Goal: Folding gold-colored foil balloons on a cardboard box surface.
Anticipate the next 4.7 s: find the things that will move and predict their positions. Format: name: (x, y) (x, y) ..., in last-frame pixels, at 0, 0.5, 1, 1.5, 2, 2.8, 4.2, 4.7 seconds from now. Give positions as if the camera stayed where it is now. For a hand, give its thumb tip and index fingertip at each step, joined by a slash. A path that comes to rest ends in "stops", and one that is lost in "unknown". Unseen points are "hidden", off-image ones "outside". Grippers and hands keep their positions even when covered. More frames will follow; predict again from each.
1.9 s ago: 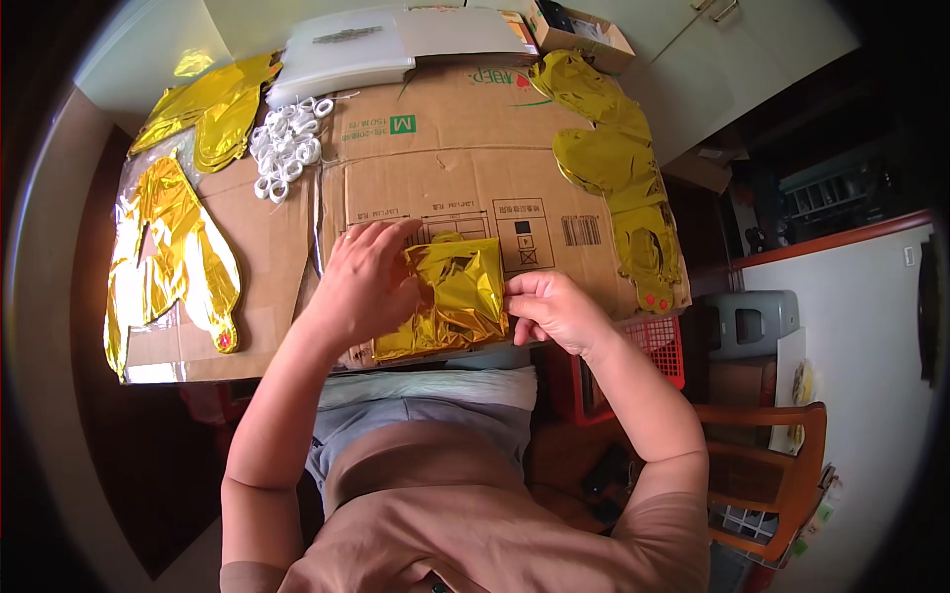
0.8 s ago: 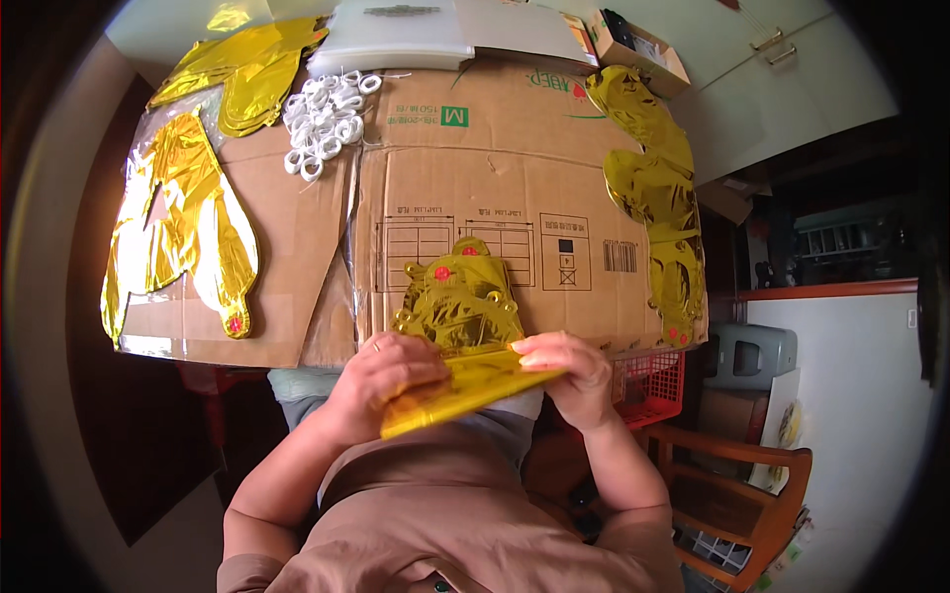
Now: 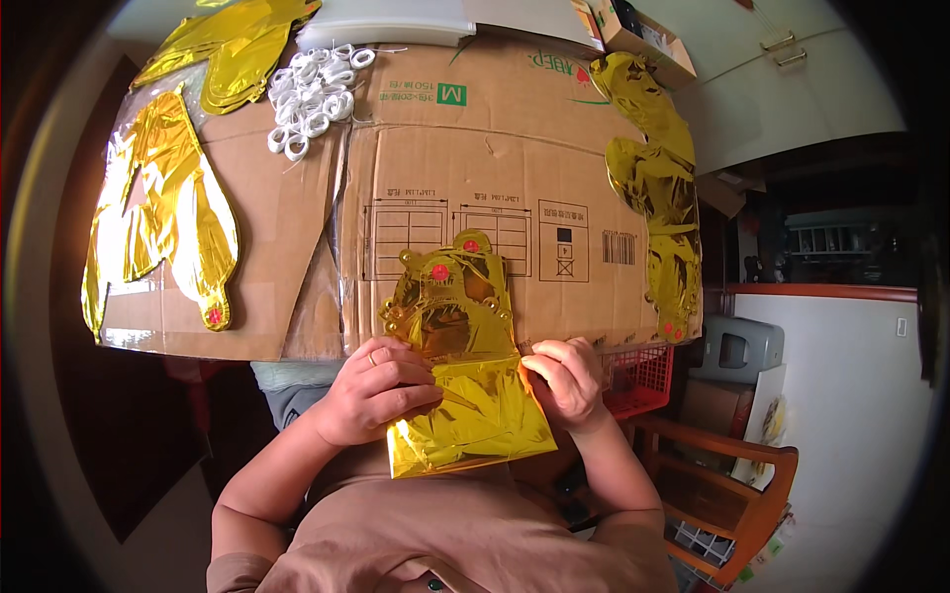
folded gold foil balloon bundle: (462, 363) (458, 363) (454, 361) (456, 361) (459, 358) (452, 347) (459, 344) (460, 345)
left hand: (428, 407)/(440, 391) (428, 405)/(436, 392) (389, 383)/(393, 350) (394, 383)/(402, 373) (395, 384)/(404, 368) (419, 413)/(435, 397) (422, 410)/(444, 396) (428, 407)/(444, 395)
right hand: (528, 367)/(530, 356) (517, 367)/(517, 352) (521, 372)/(516, 354) (520, 363)/(517, 349) (520, 363)/(513, 350) (535, 351)/(532, 356) (513, 349)/(505, 344) (528, 356)/(529, 342)

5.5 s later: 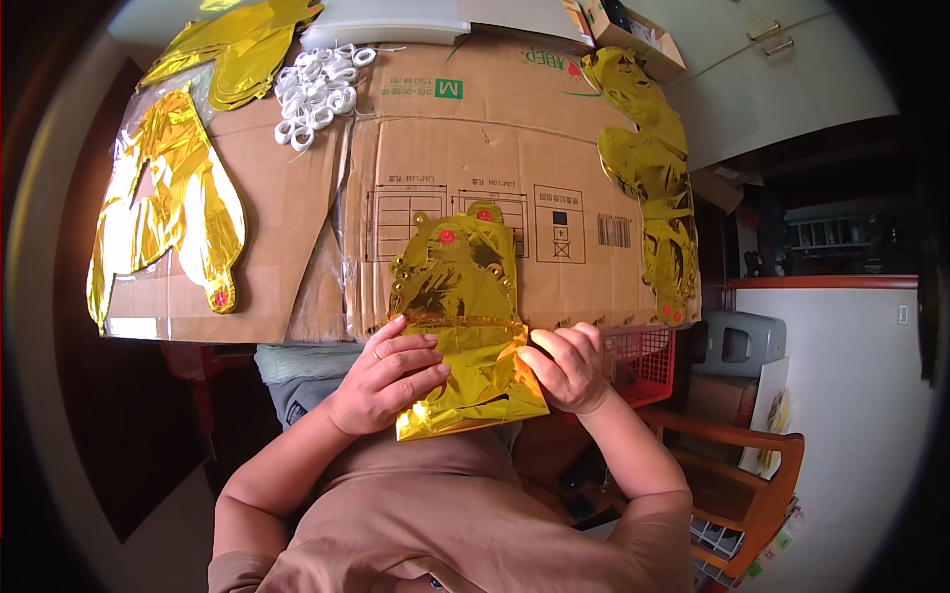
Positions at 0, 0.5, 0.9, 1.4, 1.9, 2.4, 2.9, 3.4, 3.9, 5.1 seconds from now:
folded gold foil balloon bundle: (462, 326) (460, 326) (457, 319) (458, 298) (451, 280) (448, 281) (446, 280) (446, 273) (453, 273) (448, 283)
left hand: (429, 389)/(448, 368) (430, 385)/(448, 365) (428, 375)/(444, 347) (400, 341)/(403, 316) (393, 306)/(380, 297) (391, 304)/(379, 291) (379, 307)/(362, 238) (414, 298)/(408, 247) (436, 311)/(451, 272) (465, 351)/(443, 254)
right hand: (525, 360)/(526, 345) (527, 347)/(524, 331) (525, 345)/(524, 330) (531, 334)/(523, 320) (512, 324)/(514, 323) (499, 300)/(521, 327) (506, 303)/(519, 320) (512, 293)/(523, 309) (516, 295)/(528, 305) (532, 327)/(564, 259)

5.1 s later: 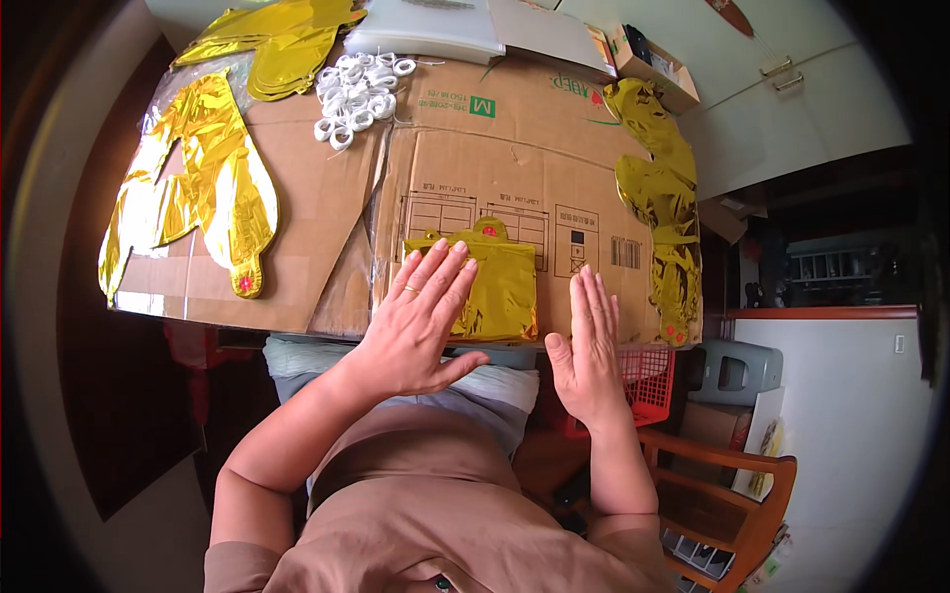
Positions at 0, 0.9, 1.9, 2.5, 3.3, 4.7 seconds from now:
left hand: (482, 355)/(470, 261) (492, 348)/(511, 278) (509, 334)/(530, 278) (508, 332)/(530, 278) unknown
right hand: (547, 336)/(580, 275) (559, 334)/(566, 309) (535, 319)/(534, 326) (537, 327)/(536, 336) (545, 308)/(539, 307) (533, 336)/(537, 347)

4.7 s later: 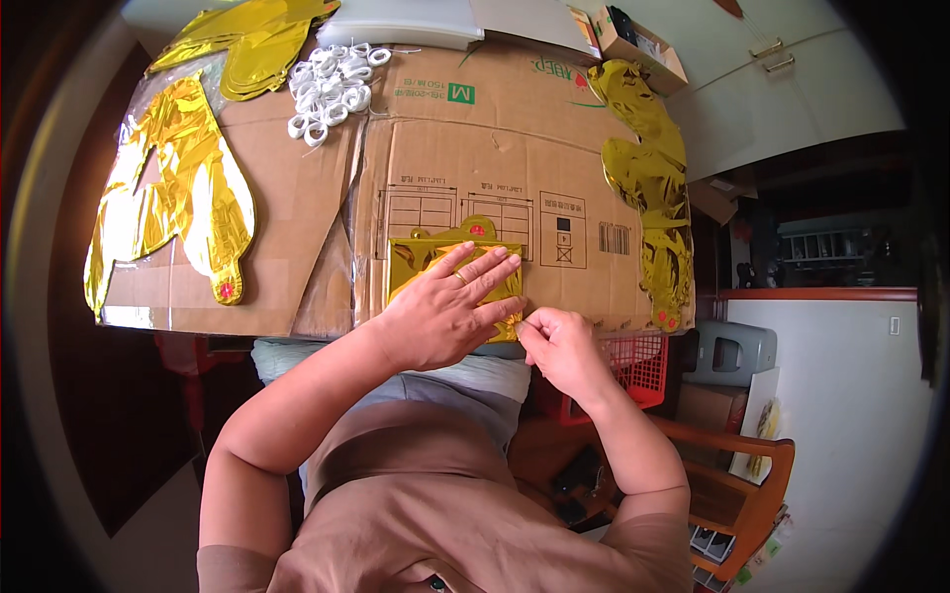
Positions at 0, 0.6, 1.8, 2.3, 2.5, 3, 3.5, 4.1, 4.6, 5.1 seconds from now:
folded gold foil balloon bundle: (457, 291) (457, 289) (460, 289) (459, 292) (460, 292) (451, 290) (445, 316) (446, 360) (455, 377) (455, 400)
left hand: (495, 332)/(523, 298) (492, 331)/(520, 268) (470, 311)/(494, 289) (444, 323)/(459, 274) (443, 324)/(458, 271) (420, 330)/(411, 266) (418, 354)/(433, 349) (429, 373)/(443, 357) (431, 395)/(436, 397) (425, 414)/(443, 406)
right hand: (520, 327)/(526, 337) (533, 315)/(525, 318) (520, 317)/(522, 329) (525, 297)/(541, 286) (464, 309)/(492, 247) (463, 314)/(510, 249) (467, 336)/(503, 265) (467, 345)/(458, 308) (475, 389)/(463, 343) (488, 390)/(479, 330)

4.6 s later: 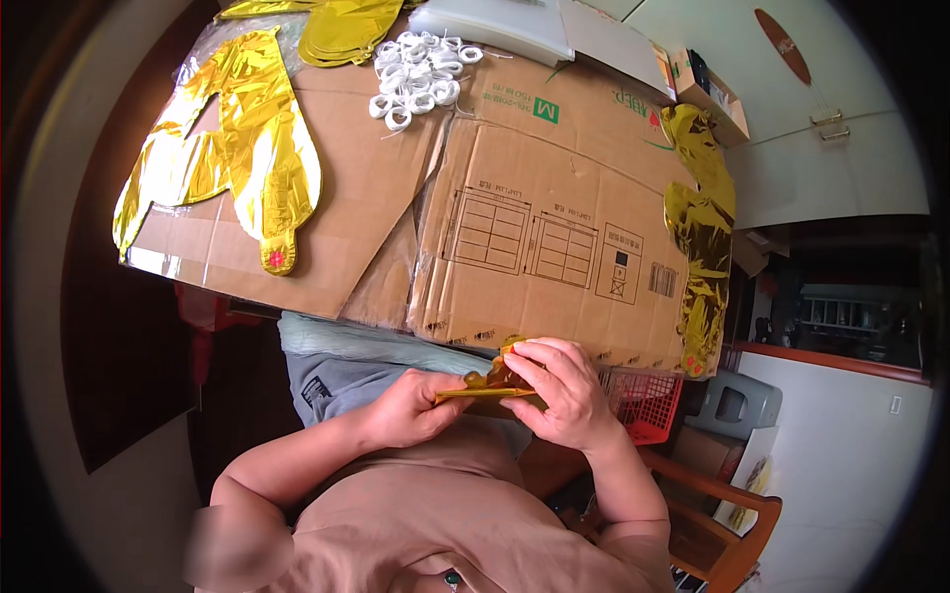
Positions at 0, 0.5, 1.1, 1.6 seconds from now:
folded gold foil balloon bundle: (494, 387) (492, 410) (480, 452) (478, 465)
left hand: (466, 400)/(469, 403) (458, 418)/(476, 413) (432, 450)/(478, 394) (433, 457)/(461, 448)
right hand: (510, 402)/(511, 356) (530, 406)/(529, 347) (498, 440)/(484, 417) (488, 456)/(486, 445)

